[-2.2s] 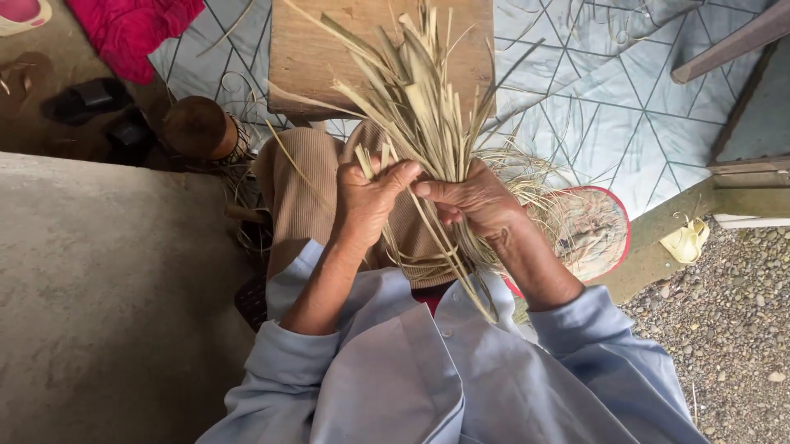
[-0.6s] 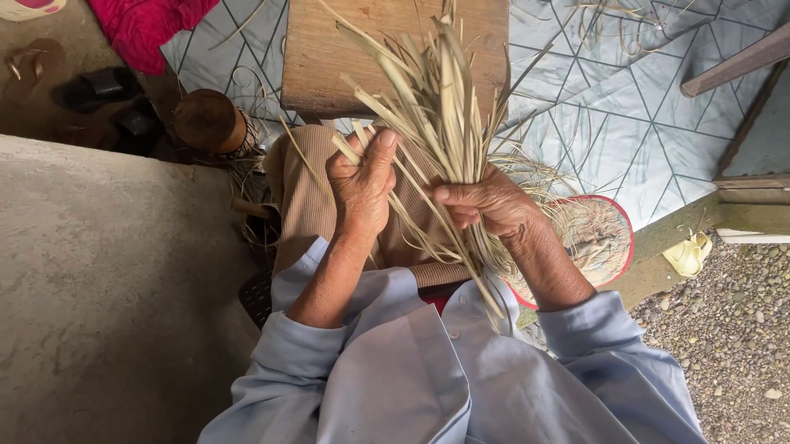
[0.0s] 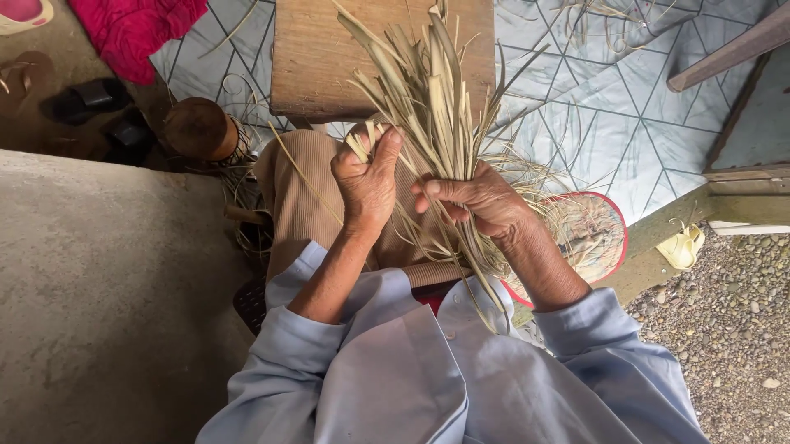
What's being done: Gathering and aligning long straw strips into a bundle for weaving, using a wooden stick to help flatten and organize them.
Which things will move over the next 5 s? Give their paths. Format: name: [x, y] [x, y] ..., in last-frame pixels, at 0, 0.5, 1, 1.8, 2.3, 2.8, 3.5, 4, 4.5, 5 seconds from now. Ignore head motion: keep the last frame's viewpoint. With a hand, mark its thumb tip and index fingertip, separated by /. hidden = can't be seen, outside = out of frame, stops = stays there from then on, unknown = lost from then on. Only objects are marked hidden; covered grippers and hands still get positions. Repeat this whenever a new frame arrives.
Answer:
large bundle of straw strips: [453, 154] [455, 152] [428, 168] [447, 153] [471, 146] [482, 140] [463, 149] [475, 141] [483, 135] [510, 151]
small bundle of straw strips: [373, 153] [363, 158] [345, 141] [403, 151] [395, 157] [390, 160] [392, 163] [395, 161] [397, 155] [384, 155]
left hand: [402, 129]/[401, 138] [327, 106]/[367, 112] [293, 108]/[339, 132] [430, 156]/[414, 147] [416, 151]/[413, 140] [401, 150]/[406, 155] [424, 145]/[424, 143] [418, 138]/[417, 144] [405, 135]/[417, 148] [369, 121]/[385, 134]
right hand: [422, 184]/[420, 182] [426, 192]/[429, 186] [409, 214]/[412, 209] [423, 197]/[426, 192] [443, 174]/[439, 172] [459, 169]/[452, 178] [439, 188]/[440, 178] [441, 174]/[446, 162] [447, 157]/[450, 164] [483, 186]/[484, 174]

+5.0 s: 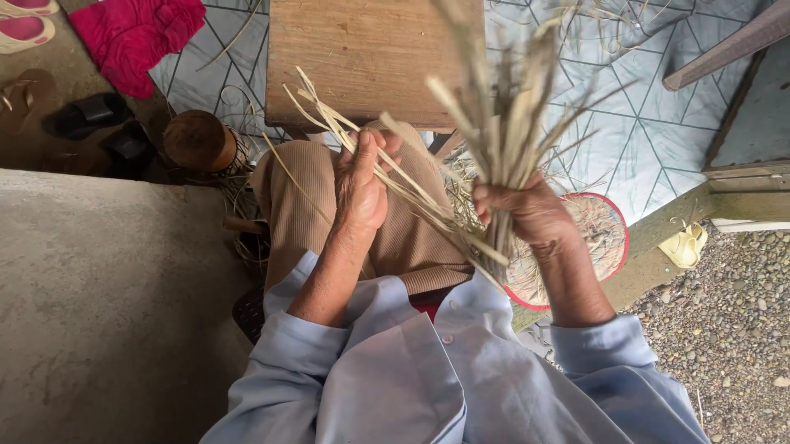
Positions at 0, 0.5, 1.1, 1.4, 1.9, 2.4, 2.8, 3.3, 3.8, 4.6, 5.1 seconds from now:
large bundle of straw strips: [504, 158] [468, 164] [481, 151] [464, 159] [486, 144] [479, 144] [492, 136] [520, 125] [485, 142] [481, 138] [480, 137]
small bundle of straw strips: [378, 165] [374, 157] [372, 157] [375, 155] [373, 154] [407, 168] [411, 167] [389, 158] [389, 162] [389, 166] [397, 164]
left hand: [362, 132]/[378, 144] [336, 134]/[385, 132] [377, 129]/[388, 152] [407, 128]/[396, 128] [397, 135]/[404, 128] [444, 151]/[439, 156] [447, 145]/[450, 144] [402, 133]/[415, 147] [406, 136]/[417, 150] [419, 140]/[422, 135] [421, 140]/[433, 141]
right hand: [478, 193]/[478, 181] [441, 204]/[442, 197] [460, 188]/[456, 178] [439, 202]/[441, 187] [463, 161]/[459, 163] [449, 166]/[455, 177] [465, 153]/[481, 175] [493, 141]/[486, 152] [451, 165]/[461, 181] [455, 157]/[461, 169] [451, 156]/[453, 159]

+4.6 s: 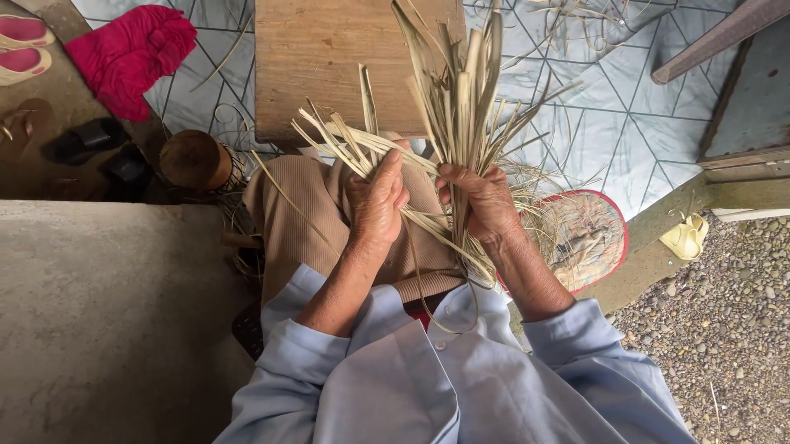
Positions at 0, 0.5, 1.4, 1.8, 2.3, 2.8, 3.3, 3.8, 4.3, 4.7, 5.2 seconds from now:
large bundle of straw strips: [463, 146] [462, 145] [455, 161] [467, 151] [459, 155] [464, 155] [462, 144] [458, 149] [458, 143] [456, 150] [451, 152]
left hand: [401, 152]/[405, 146] [403, 151]/[416, 151] [370, 149]/[397, 155] [371, 146]/[392, 164] [407, 150]/[400, 159] [407, 151]/[398, 154] [425, 159]/[418, 149] [403, 153]/[404, 147] [388, 150]/[399, 153] [383, 150]/[394, 163] [397, 151]/[404, 153]
right hand: [439, 165]/[446, 176] [435, 165]/[437, 167] [434, 197]/[441, 191] [440, 178]/[449, 180] [437, 181]/[437, 178] [439, 184]/[440, 170] [433, 168]/[439, 159] [429, 177]/[434, 176] [433, 171]/[436, 167] [434, 181]/[439, 175] [427, 184]/[435, 181]

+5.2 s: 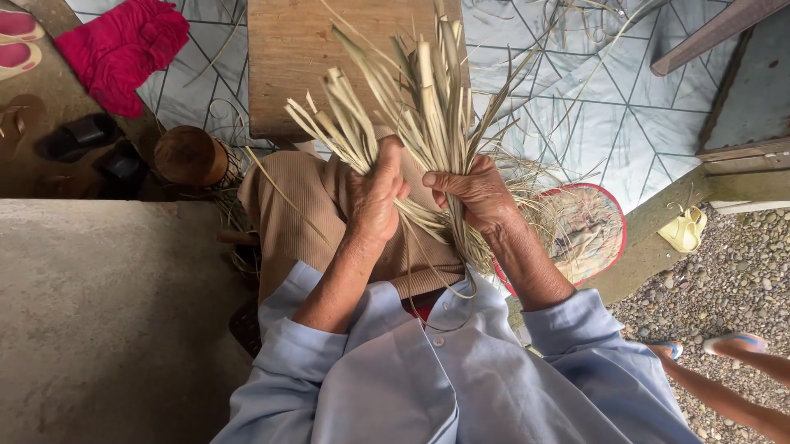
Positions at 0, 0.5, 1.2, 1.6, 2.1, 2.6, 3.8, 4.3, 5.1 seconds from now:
large bundle of straw strips: [448, 148] [456, 149] [452, 158] [457, 154] [456, 150] [467, 151] [453, 151] [450, 153] [433, 155]
small bundle of straw strips: [370, 170] [365, 170] [355, 166] [355, 165] [349, 171] [348, 166] [349, 167] [346, 166] [354, 168]
left hand: [393, 147]/[400, 149] [397, 142]/[399, 142] [360, 137]/[387, 148] [364, 136]/[383, 157] [375, 142]/[371, 160] [381, 165]/[385, 129] [381, 147]/[381, 157] [381, 144]/[378, 143] [390, 145]/[393, 138]
right hand: [424, 180]/[432, 177] [434, 177]/[445, 178] [430, 197]/[437, 192] [435, 192]/[443, 193] [433, 180]/[437, 181] [439, 178]/[445, 177] [431, 182]/[434, 179] [426, 185]/[425, 175] [417, 181]/[418, 182]

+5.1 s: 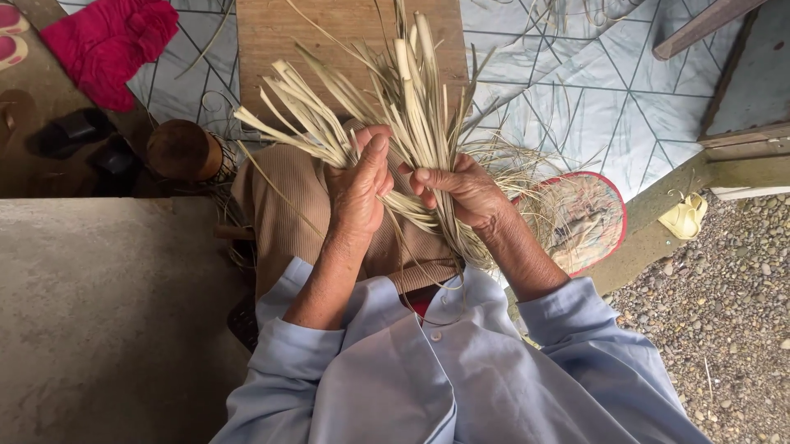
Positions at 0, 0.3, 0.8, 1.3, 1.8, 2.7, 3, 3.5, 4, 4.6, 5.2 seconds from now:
large bundle of straw strips: [430, 146] [441, 130] [442, 120] [448, 118] [436, 128] [442, 132] [440, 135] [424, 144] [419, 153] [447, 132] [463, 119]
small bundle of straw strips: [348, 160] [351, 163] [364, 165] [370, 164] [349, 165] [333, 161] [325, 161] [335, 162] [316, 164] [305, 164] [298, 160]
left hand: [385, 136]/[388, 129] [398, 142]/[387, 137] [418, 156]/[414, 142] [417, 152]/[416, 132] [397, 148]/[390, 136] [373, 148]/[367, 158] [361, 144]/[354, 148] [378, 136]/[360, 132] [340, 130]/[337, 120] [299, 136]/[336, 145] [299, 132]/[331, 155]
right hand: [413, 173]/[414, 174] [424, 148]/[415, 155] [427, 136]/[416, 138] [434, 131]/[420, 133] [415, 153]/[410, 147] [419, 165]/[423, 154] [416, 168]/[419, 156] [404, 178]/[409, 170] [404, 189]/[410, 184] [427, 162]/[429, 161] [441, 147]/[440, 143]

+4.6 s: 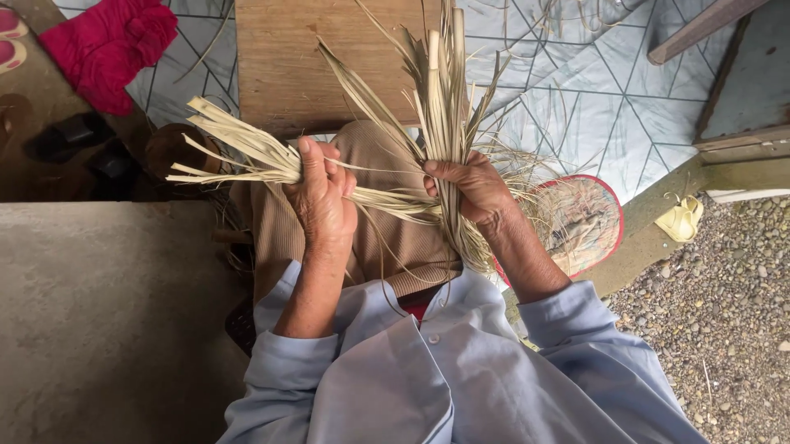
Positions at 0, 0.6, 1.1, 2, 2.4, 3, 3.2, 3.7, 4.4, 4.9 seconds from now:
large bundle of straw strips: [444, 138] [460, 125] [446, 139] [437, 157] [458, 133] [441, 141] [438, 144] [429, 149] [435, 143] [415, 156]
small bundle of straw strips: [304, 170] [297, 166] [330, 162] [298, 164] [296, 167] [304, 161] [301, 161] [327, 158] [322, 157] [325, 167]
left hand: [298, 143]/[334, 151] [297, 138]/[330, 161] [371, 141]/[366, 145] [322, 130]/[328, 133] [298, 137]/[326, 156] [332, 138]/[334, 152] [350, 143]/[333, 122] [364, 138]/[371, 136] [331, 139]/[353, 155] [355, 141]/[359, 145]
right hand: [425, 168]/[427, 166] [439, 152]/[437, 149] [423, 170]/[425, 157] [414, 193]/[418, 171] [432, 163]/[434, 161] [420, 179]/[423, 167] [420, 186]/[421, 171] [411, 193]/[411, 176] [416, 176]/[417, 167] [399, 197]/[403, 186]

